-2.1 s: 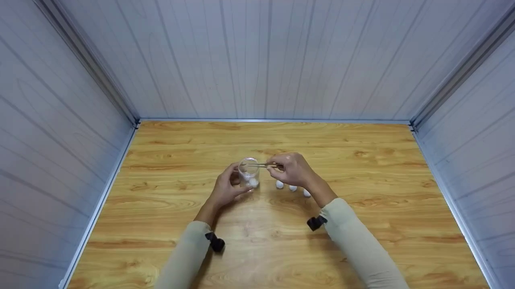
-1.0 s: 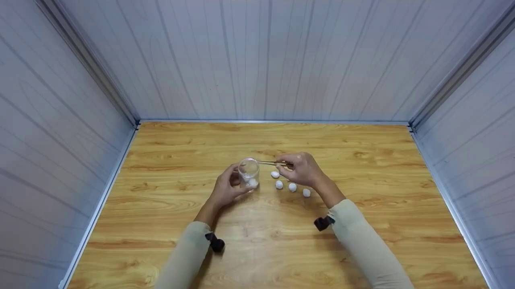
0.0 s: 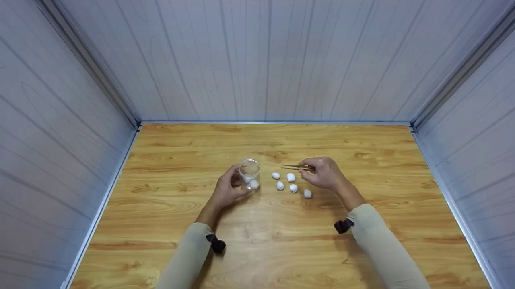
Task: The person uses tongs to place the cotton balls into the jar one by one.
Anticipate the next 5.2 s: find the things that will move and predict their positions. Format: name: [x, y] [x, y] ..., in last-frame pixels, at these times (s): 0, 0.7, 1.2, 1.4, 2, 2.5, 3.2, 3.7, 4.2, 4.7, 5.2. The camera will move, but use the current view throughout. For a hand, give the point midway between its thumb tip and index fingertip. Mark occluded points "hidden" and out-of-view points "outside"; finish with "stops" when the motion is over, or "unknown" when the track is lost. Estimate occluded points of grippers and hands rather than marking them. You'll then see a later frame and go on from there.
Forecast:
right hand: [297, 168] [307, 168] [306, 169] [304, 170] [304, 173] [304, 175] [302, 176] [303, 176] [301, 176] [302, 174] [304, 168]

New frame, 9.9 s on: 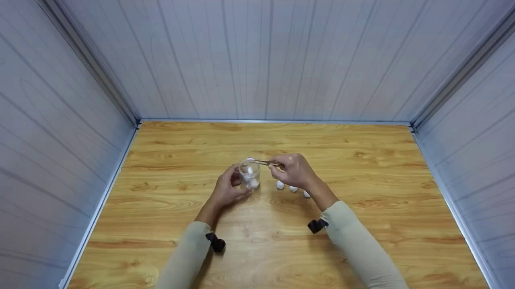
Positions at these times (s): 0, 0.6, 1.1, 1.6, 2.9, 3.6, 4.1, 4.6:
metal tongs: [266, 163] [268, 162] [279, 160] [290, 160] [289, 168] [287, 172] stops
right hand: [267, 164] [269, 163] [278, 161] [289, 161] [288, 169] [288, 173] stops

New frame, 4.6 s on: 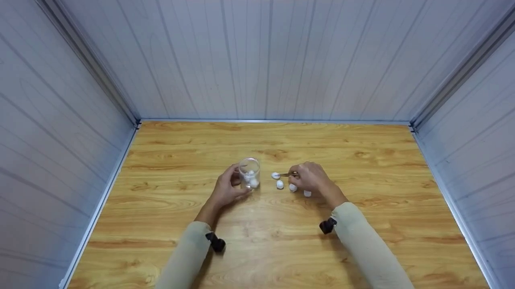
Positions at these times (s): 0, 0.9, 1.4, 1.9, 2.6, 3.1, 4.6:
metal tongs: [286, 174] [288, 172] [291, 166] [290, 164] [292, 160] [287, 157] [267, 161]
white cotton ball: [276, 175] [277, 173] [278, 168] [276, 163] [276, 158] [271, 156] [250, 160]
right hand: [287, 175] [288, 173] [291, 167] [291, 164] [290, 160] [286, 158] [266, 162]

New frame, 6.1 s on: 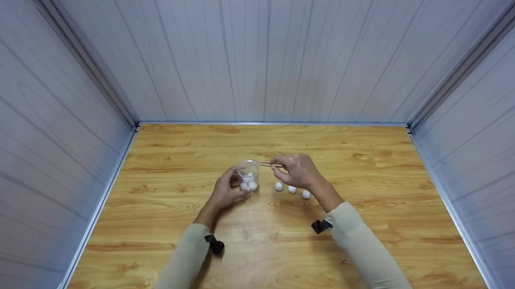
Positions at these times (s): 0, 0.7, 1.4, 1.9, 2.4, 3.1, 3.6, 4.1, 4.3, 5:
metal tongs: [270, 165] [280, 167] [291, 167] [295, 168] [292, 175] [290, 181] [290, 183] [290, 182] [290, 182] [292, 178]
right hand: [270, 165] [282, 167] [294, 168] [296, 169] [292, 176] [290, 181] [290, 183] [290, 183] [291, 183] [293, 178]

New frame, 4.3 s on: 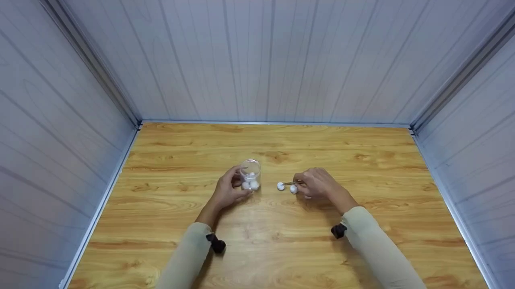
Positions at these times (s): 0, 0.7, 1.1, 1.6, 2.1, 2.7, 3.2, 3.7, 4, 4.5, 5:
metal tongs: [292, 182] [295, 178] [296, 173] [296, 170] [295, 167] [292, 163] [288, 162] [283, 161] [281, 162] [275, 162] [270, 162]
white cotton ball: [281, 186] [283, 181] [283, 176] [283, 173] [280, 168] [275, 163] [270, 161] [266, 161] [263, 162] [258, 162] [253, 163]
right hand: [293, 183] [295, 178] [297, 174] [297, 171] [295, 168] [291, 164] [287, 162] [282, 163] [279, 162] [274, 163] [269, 163]

